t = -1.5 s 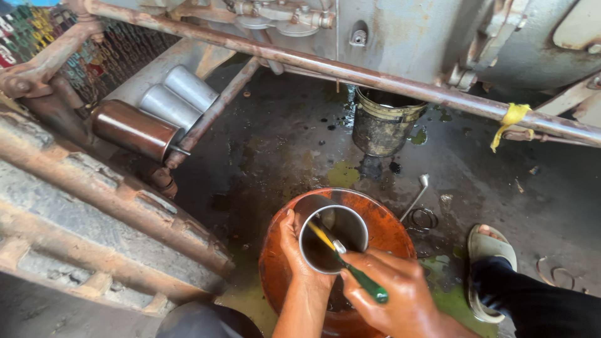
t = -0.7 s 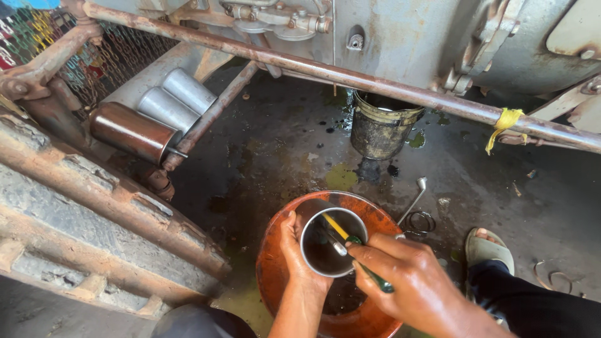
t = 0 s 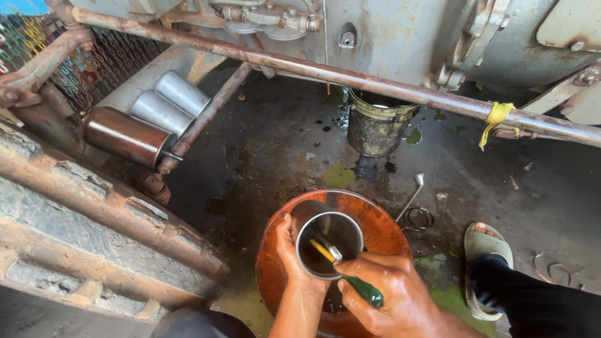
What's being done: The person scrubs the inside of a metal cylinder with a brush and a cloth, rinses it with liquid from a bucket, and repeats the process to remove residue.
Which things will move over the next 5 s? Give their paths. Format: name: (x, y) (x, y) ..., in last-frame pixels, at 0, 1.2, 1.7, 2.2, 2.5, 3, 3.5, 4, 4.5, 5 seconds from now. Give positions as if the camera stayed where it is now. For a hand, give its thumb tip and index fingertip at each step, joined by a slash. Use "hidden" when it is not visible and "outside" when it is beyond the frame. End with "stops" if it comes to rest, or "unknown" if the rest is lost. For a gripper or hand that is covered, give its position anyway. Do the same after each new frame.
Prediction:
brown metal cylinder housing with central bolt: (328, 240) (302, 226) (304, 226) (334, 236) (318, 231) (308, 220) (303, 210) (306, 208) (304, 213) (304, 213)
green and yellow handled brush: (346, 272) (352, 277) (341, 276) (331, 275) (326, 274) (326, 274) hidden hidden hidden hidden
small blue cloth: hidden hidden hidden hidden (357, 264) (374, 287) (371, 288) (367, 288) (364, 288) hidden
left hand: (283, 216)/(312, 209) (254, 215)/(275, 208) (253, 212)/(270, 199) (347, 231)/(303, 203) (316, 216)/(271, 199) (264, 200)/(258, 200) stops
right hand: (343, 286)/(340, 267) (356, 309)/(353, 297) (374, 214)/(357, 225) (375, 233)/(335, 233) (375, 238)/(350, 244) (372, 255)/(365, 278) (371, 258)/(372, 282) (365, 266)/(366, 283) (359, 272)/(356, 270) (354, 273)/(348, 274)

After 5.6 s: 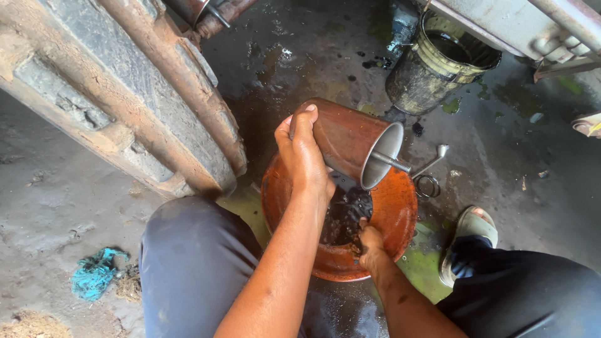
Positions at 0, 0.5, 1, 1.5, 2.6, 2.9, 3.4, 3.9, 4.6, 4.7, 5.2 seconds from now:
brown metal cylinder housing with central bolt: (351, 143) (351, 143) (347, 144) (347, 143) (348, 143) (346, 146) (351, 139) (354, 147) (348, 153) (355, 159) (354, 172)
small blue cloth: hidden (357, 240) (354, 240) hidden hidden (357, 251) (393, 268) (399, 267) (447, 164) (443, 165) (348, 169)
left hand: (310, 109)/(300, 115) (309, 109)/(300, 116) (305, 112)/(294, 116) (305, 108)/(298, 110) (306, 109)/(298, 113) (304, 111)/(299, 113) (307, 105)/(300, 109) (306, 113)/(313, 111) (306, 127)/(333, 123) (307, 124)/(324, 132) (320, 139)/(344, 141)
right hand: (364, 218)/(354, 226) (358, 217)/(355, 232) (353, 215)/(350, 230) (348, 222)/(341, 224) (362, 225)/(354, 231) (357, 232)/(352, 239) (389, 256)/(381, 250) (399, 251)/(391, 243) (456, 170)/(462, 150) (450, 172)/(461, 153) (413, 174)/(401, 169)

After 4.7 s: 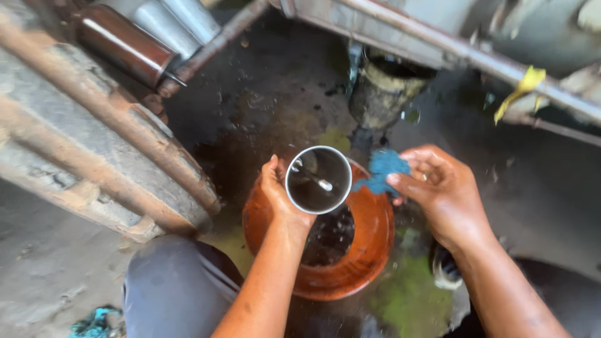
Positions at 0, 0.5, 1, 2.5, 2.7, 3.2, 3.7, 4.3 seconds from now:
brown metal cylinder housing with central bolt: (317, 178) (322, 191) (343, 211) (336, 208) (338, 204) (343, 209) (341, 216) (345, 214)
small blue cloth: (384, 172) (316, 188) hidden hidden hidden hidden hidden hidden
left hand: (270, 154)/(286, 159) (285, 165)/(309, 164) (322, 176)/(319, 179) (324, 180)/(318, 178) (328, 178)/(315, 173) (343, 187)/(321, 174) (339, 187)/(323, 186) (343, 187)/(325, 180)
right hand: (391, 177)/(397, 160) (365, 183)/(354, 181) (343, 233)/(341, 230) (321, 221)/(318, 210) (318, 213)/(315, 203) (320, 230)/(318, 213) (318, 234)/(315, 219) (318, 229)/(317, 211)

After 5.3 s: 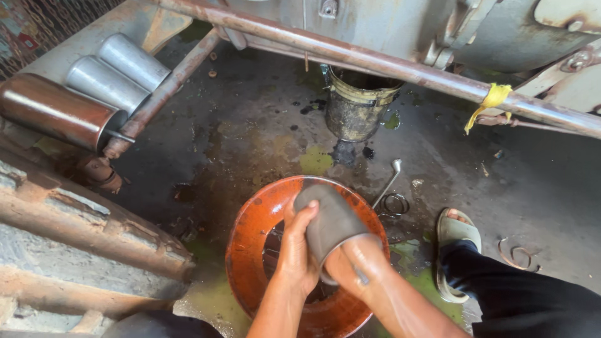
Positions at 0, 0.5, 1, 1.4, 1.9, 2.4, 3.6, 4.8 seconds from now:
brown metal cylinder housing with central bolt: (332, 228) (326, 227) (325, 229) (322, 228) (323, 230) (328, 230) (336, 232) (317, 244)
left hand: (313, 204)/(305, 191) (316, 205)/(300, 200) (304, 208)/(309, 195) (299, 208)/(316, 208) (304, 206)/(307, 193) (304, 207)/(324, 210) (317, 212)/(314, 197) (292, 222)/(308, 223)
right hand: (318, 234)/(311, 219) (305, 242)/(302, 221) (310, 253)/(306, 233) (306, 256)/(306, 238) (308, 257)/(307, 236) (308, 255)/(309, 230) (312, 254)/(310, 222) (315, 246)/(311, 247)

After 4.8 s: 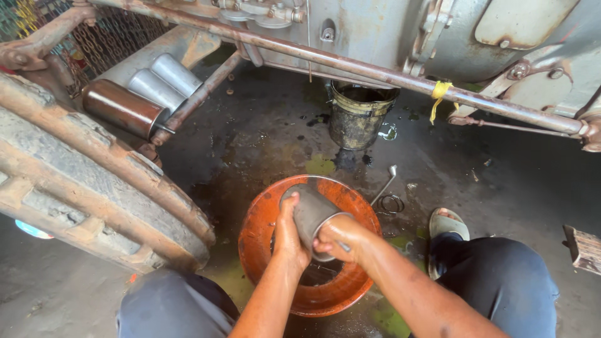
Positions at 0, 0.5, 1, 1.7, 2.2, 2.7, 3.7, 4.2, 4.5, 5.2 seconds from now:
brown metal cylinder housing with central bolt: (315, 218) (289, 203) (284, 203) (278, 203) (268, 204) (279, 201) (290, 197) (296, 200) (310, 208) (299, 201)
small blue cloth: hidden (306, 229) (325, 210) (309, 222) (333, 222) (350, 202) (310, 197) (315, 207) (314, 210) (314, 218)
left hand: (294, 197)/(308, 204) (269, 179)/(277, 186) (254, 181)/(275, 176) (247, 190)/(273, 181) (249, 198)/(271, 183) (243, 190)/(270, 181) (256, 181)/(279, 181) (266, 177)/(286, 181) (290, 184)/(285, 195) (273, 175)/(292, 177)
right hand: (314, 225)/(310, 224) (307, 233)/(300, 225) (348, 192)/(352, 185) (309, 212)/(312, 219) (339, 200)/(332, 204) (362, 189)/(356, 187) (334, 217)/(318, 195) (358, 240)/(316, 222) (337, 257)/(317, 237) (335, 249)/(313, 227)

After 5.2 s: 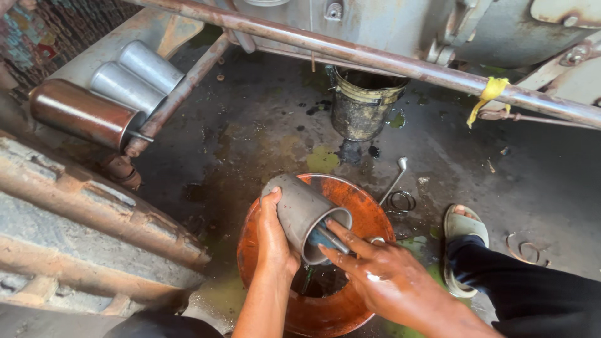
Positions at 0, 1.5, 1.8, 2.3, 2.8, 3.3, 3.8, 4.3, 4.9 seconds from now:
brown metal cylinder housing with central bolt: (306, 217) hidden (442, 198) (330, 206) (309, 207) (313, 207) (314, 208) (312, 208) (324, 213)
small blue cloth: (324, 238) hidden (487, 234) (338, 229) (319, 225) (324, 230) (328, 224) (326, 225) hidden
left hand: (274, 189)/(297, 185) (558, 133)/(557, 141) (410, 153)/(431, 156) (290, 177)/(322, 177) (266, 183)/(299, 177) (272, 185)/(301, 178) (274, 183)/(303, 178) (272, 184)/(304, 177) (297, 189)/(295, 190)
right hand: (350, 277)/(324, 250) outside (504, 279)/(497, 255) (347, 241)/(356, 237) (327, 266)/(328, 263) (351, 255)/(345, 253) (356, 236)/(349, 224) (371, 231)/(366, 224) (338, 255)/(325, 237)

